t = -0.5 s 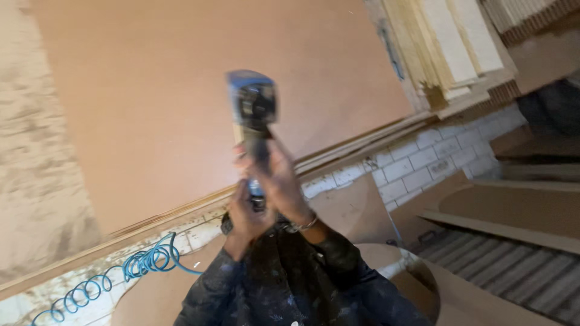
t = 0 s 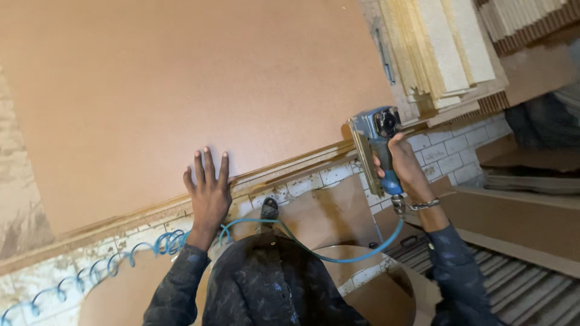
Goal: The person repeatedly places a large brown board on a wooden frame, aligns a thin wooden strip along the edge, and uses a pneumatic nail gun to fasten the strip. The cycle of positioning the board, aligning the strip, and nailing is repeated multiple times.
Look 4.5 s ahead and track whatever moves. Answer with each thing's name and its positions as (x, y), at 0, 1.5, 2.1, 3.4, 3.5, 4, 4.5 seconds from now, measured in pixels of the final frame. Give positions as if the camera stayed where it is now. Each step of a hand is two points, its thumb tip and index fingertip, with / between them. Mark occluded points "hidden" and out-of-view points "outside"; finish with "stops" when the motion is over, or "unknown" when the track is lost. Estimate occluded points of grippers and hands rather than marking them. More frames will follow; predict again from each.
blue pneumatic nail gun: (379, 145) (260, 162) (331, 143) (327, 148) (332, 145) (159, 119) outside
left hand: (232, 177)/(224, 153) (157, 201)/(131, 178) (156, 206)/(144, 197) (153, 202)/(138, 195) (153, 200)/(139, 193) (145, 193)/(128, 181) (89, 208)/(75, 201)
right hand: (396, 131)/(375, 155) (245, 148)/(271, 179) (338, 123)/(320, 152) (328, 128)/(321, 159) (330, 125)/(328, 157) (122, 136)/(161, 133) outside

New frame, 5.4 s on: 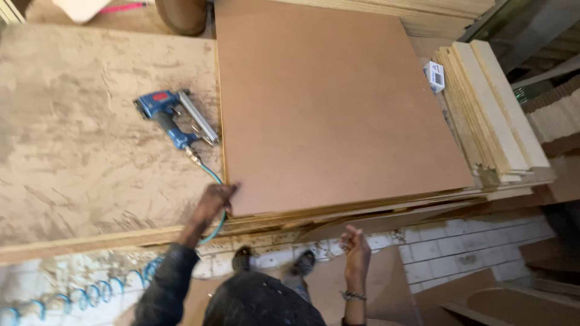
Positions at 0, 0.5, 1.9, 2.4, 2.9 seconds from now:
large brown board: (328, 109) (344, 161) (339, 132) (335, 111) (337, 111)
left hand: (239, 184)/(236, 203) (298, 305)/(291, 311) (232, 222)/(220, 201) (229, 213)/(208, 205) (243, 211)/(210, 192)
right hand: (361, 231)/(349, 226) (409, 249)/(399, 231) (521, 207)/(508, 199) (452, 165)/(457, 159) (442, 151)/(445, 147)

